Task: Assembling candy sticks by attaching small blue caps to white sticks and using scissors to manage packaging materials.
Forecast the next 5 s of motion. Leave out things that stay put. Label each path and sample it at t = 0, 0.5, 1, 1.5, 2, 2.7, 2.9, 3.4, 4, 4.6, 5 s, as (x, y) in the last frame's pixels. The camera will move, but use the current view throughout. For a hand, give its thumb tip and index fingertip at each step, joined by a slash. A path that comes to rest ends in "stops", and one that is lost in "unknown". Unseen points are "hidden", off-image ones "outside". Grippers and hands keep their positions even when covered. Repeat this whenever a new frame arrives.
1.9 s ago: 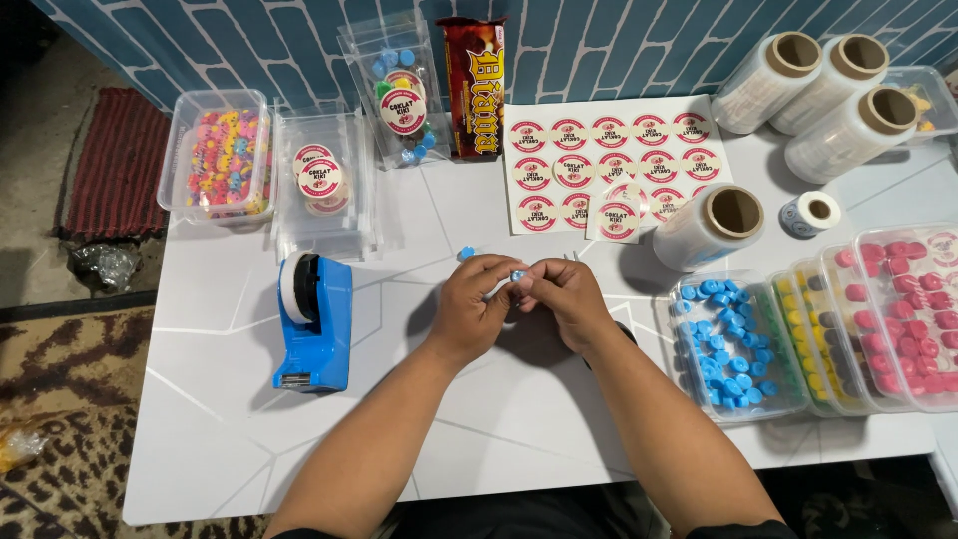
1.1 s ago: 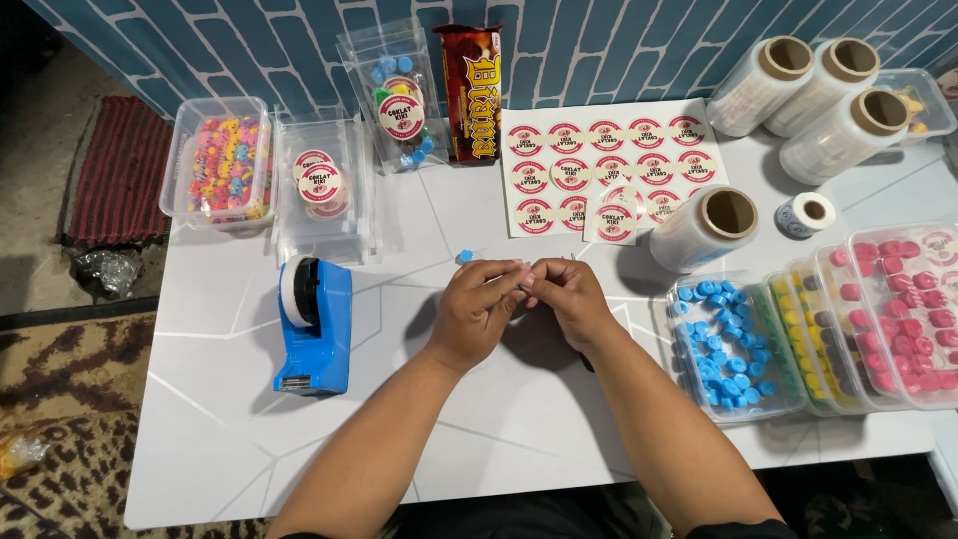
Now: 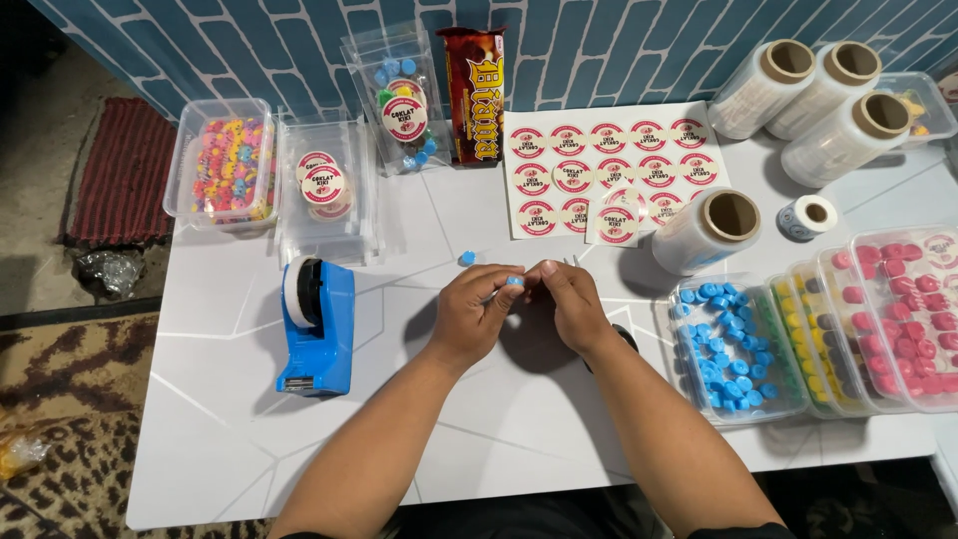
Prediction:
small blue candy: (515, 280) (515, 283) (514, 285) hidden hidden hidden (520, 291) hidden hidden hidden (451, 258)
left hand: (518, 283)/(524, 277) (513, 276)/(512, 300) (511, 271)/(519, 302) (514, 292)/(510, 308) (516, 296)/(511, 306) (518, 297)/(517, 307) (522, 301)/(519, 309) (522, 291)/(521, 294) (450, 257)/(445, 256) (450, 246)/(450, 234) (509, 286)/(480, 307)
right hand: (546, 259)/(522, 290) (511, 296)/(501, 266) (510, 293)/(515, 278) (505, 297)/(505, 283) (508, 302)/(508, 285) (506, 301)/(521, 288) (505, 302)/(523, 291) (505, 297)/(513, 279) (512, 280)/(517, 262) (511, 291)/(509, 285) (494, 364)/(493, 375)

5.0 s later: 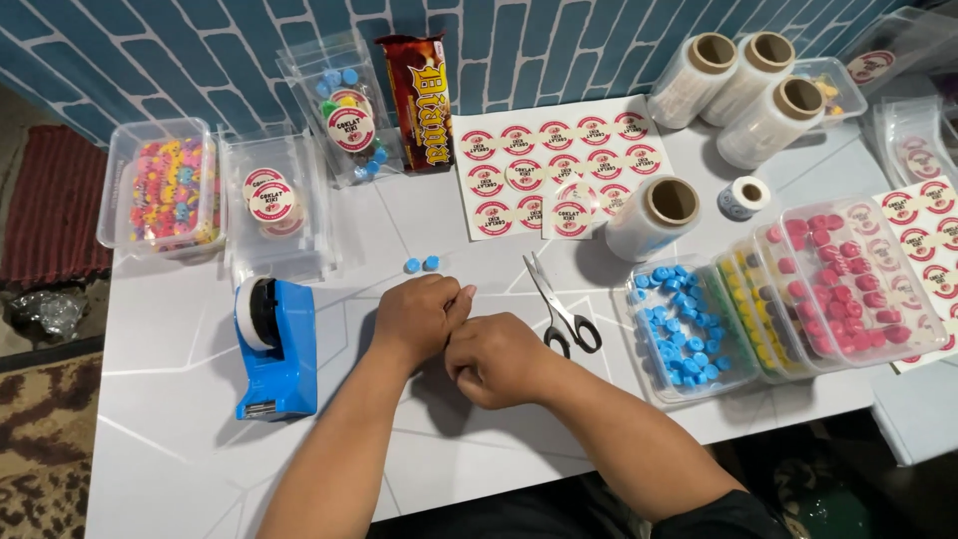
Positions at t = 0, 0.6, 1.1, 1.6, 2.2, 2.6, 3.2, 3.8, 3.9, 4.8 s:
roll of clear plastic wrap: (651, 219) (647, 220) (643, 227) (483, 349) (478, 360) (473, 361) (472, 366) (467, 365) (467, 364) (476, 383)
left hand: (470, 289)/(444, 312) (467, 294)/(438, 318) (462, 292)/(433, 315) (371, 294)/(452, 286) (451, 334)/(452, 312) (448, 321)/(450, 312) (446, 319)/(449, 311) (444, 317)/(444, 303) stops
right hand: (461, 368)/(462, 379) (643, 244)/(665, 217) (641, 258)/(676, 249) (512, 365)/(527, 361) (501, 373)/(534, 349) (472, 333)/(478, 315) (471, 384)/(475, 332) (470, 375)/(472, 337) (475, 368)/(476, 335) (491, 326)/(497, 335)

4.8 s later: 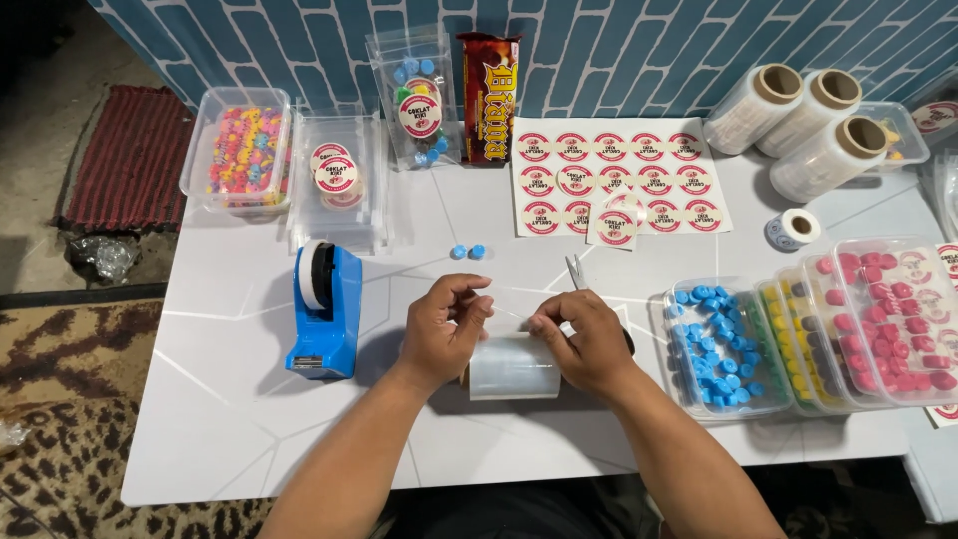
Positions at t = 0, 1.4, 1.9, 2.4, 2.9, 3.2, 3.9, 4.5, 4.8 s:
black-handled scissors: (578, 279) (578, 279) (578, 279) (576, 323) (582, 342) (574, 365) (614, 345) (575, 336) (571, 331)
left hand: (489, 300)/(488, 286) (483, 325)/(483, 263) (499, 353)/(521, 324) (498, 348)/(515, 299) (495, 340)/(508, 286) (500, 344)/(509, 286) (502, 353)/(515, 293) (503, 350)/(509, 285) (501, 348)/(507, 283)
right hand: (533, 316)/(537, 325) (525, 299)/(532, 292) (527, 298)/(534, 290) (587, 345)/(607, 334) (611, 373)/(628, 359) (616, 389)/(627, 374) (679, 378)/(682, 341) (624, 349)/(636, 332) (623, 344)/(636, 332)

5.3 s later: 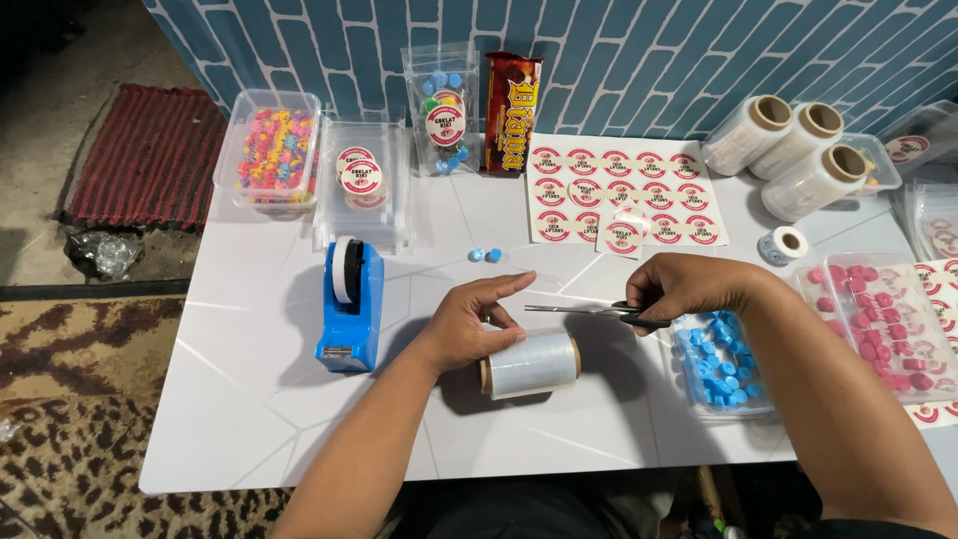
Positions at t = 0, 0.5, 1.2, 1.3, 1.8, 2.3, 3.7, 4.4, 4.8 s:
roll of clear plastic wrap: (530, 365) (530, 364) (529, 364) (529, 364) (531, 365) (530, 365) (691, 245) (701, 249) (701, 249)
black-handled scissors: (605, 311) (597, 310) (573, 309) (572, 310) (560, 313) (607, 321) (616, 340) stops
piece of clear plastic film: hidden hidden hidden hidden (542, 290) (514, 286) (499, 283) (527, 284) (530, 289)
left hand: (523, 339)/(528, 278) (523, 337)/(528, 277) (525, 337)/(530, 275) (525, 336)/(530, 275) (525, 338)/(530, 276) (518, 338)/(519, 267) (502, 304)/(507, 256) (498, 313)/(518, 269) (503, 316)/(523, 275)
right hand: (631, 339)/(642, 324) (622, 338)/(631, 323) (599, 336)/(610, 322) (596, 336)/(607, 323) (584, 337)/(597, 324) (632, 348)/(639, 358) (695, 259)/(718, 250) (559, 295)/(575, 260) (541, 272)/(539, 281)

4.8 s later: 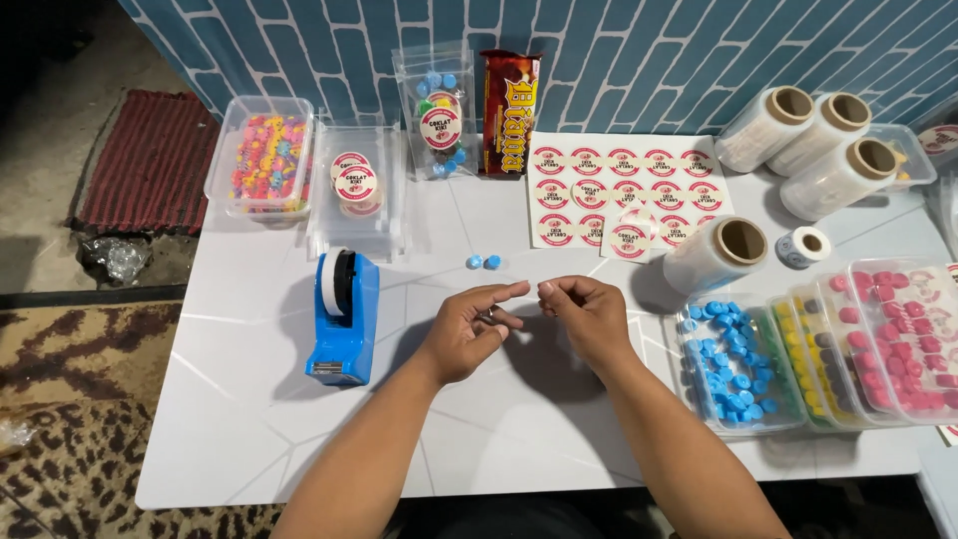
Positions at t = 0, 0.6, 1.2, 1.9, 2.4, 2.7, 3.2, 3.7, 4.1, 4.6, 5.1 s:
black-handled scissors: (620, 360) (620, 360) (620, 360) (620, 360) (620, 360) (620, 360) (603, 347) (600, 404) (588, 427) (566, 412) (560, 403)
piece of clear plastic film: (531, 302) (530, 293) (532, 289) (535, 308) (533, 306) (515, 302) (528, 313) (532, 314) (531, 304) (536, 318) (535, 322)
left hand: (502, 332)/(523, 289) (510, 303)/(502, 270) (515, 306)/(498, 270) (507, 291)/(534, 299) (495, 283)/(512, 289) (491, 286)/(502, 294) (501, 293)/(514, 298) (499, 291)/(519, 292) (491, 287)/(515, 289) (498, 293)/(523, 298) (505, 298)/(528, 309)
right hand: (543, 284)/(542, 292) (556, 277)/(552, 287) (569, 268)/(561, 278) (553, 283)/(544, 297) (552, 283)/(550, 294) (585, 270)/(581, 280) (614, 380)/(632, 377) (612, 436)/(629, 443) (597, 465)/(608, 469) (581, 458)/(563, 454) (564, 448)/(550, 438)

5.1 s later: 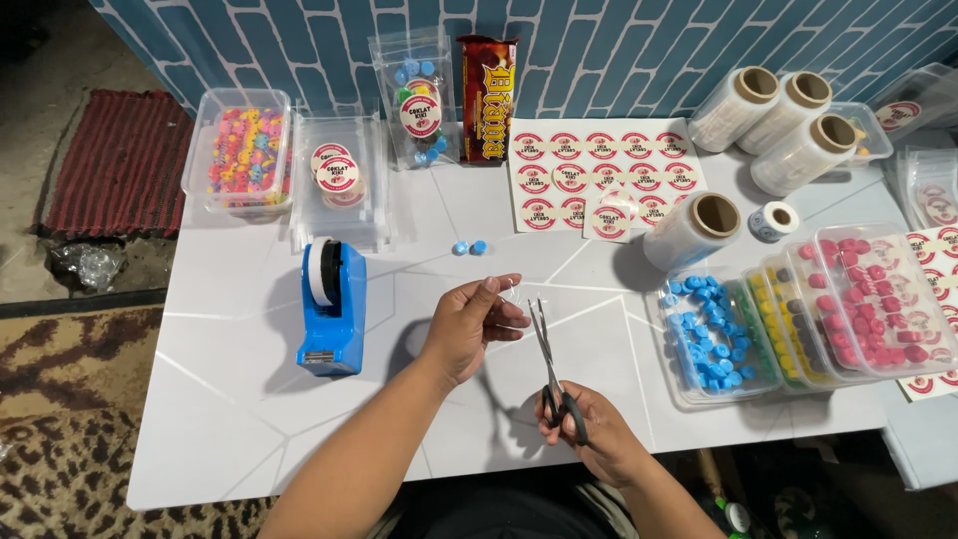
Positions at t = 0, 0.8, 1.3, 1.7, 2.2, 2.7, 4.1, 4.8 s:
black-handled scissors: (552, 376) (549, 374) (546, 378) (555, 378) (573, 375) (573, 375) (580, 357) (596, 359)
left hand: (494, 278)/(516, 289) (499, 290)/(522, 289) (515, 305)/(531, 298) (522, 317)/(528, 295) (527, 326)/(527, 286) (526, 321)/(524, 281) (517, 299)/(507, 265) (515, 313)/(522, 283)
right hand: (557, 420)/(543, 413) (542, 410)/(543, 412) (537, 420)/(547, 417) (558, 418)/(567, 413) (585, 410)/(594, 402) (586, 406)/(594, 405) (594, 405)/(590, 393) (611, 405)/(608, 391)

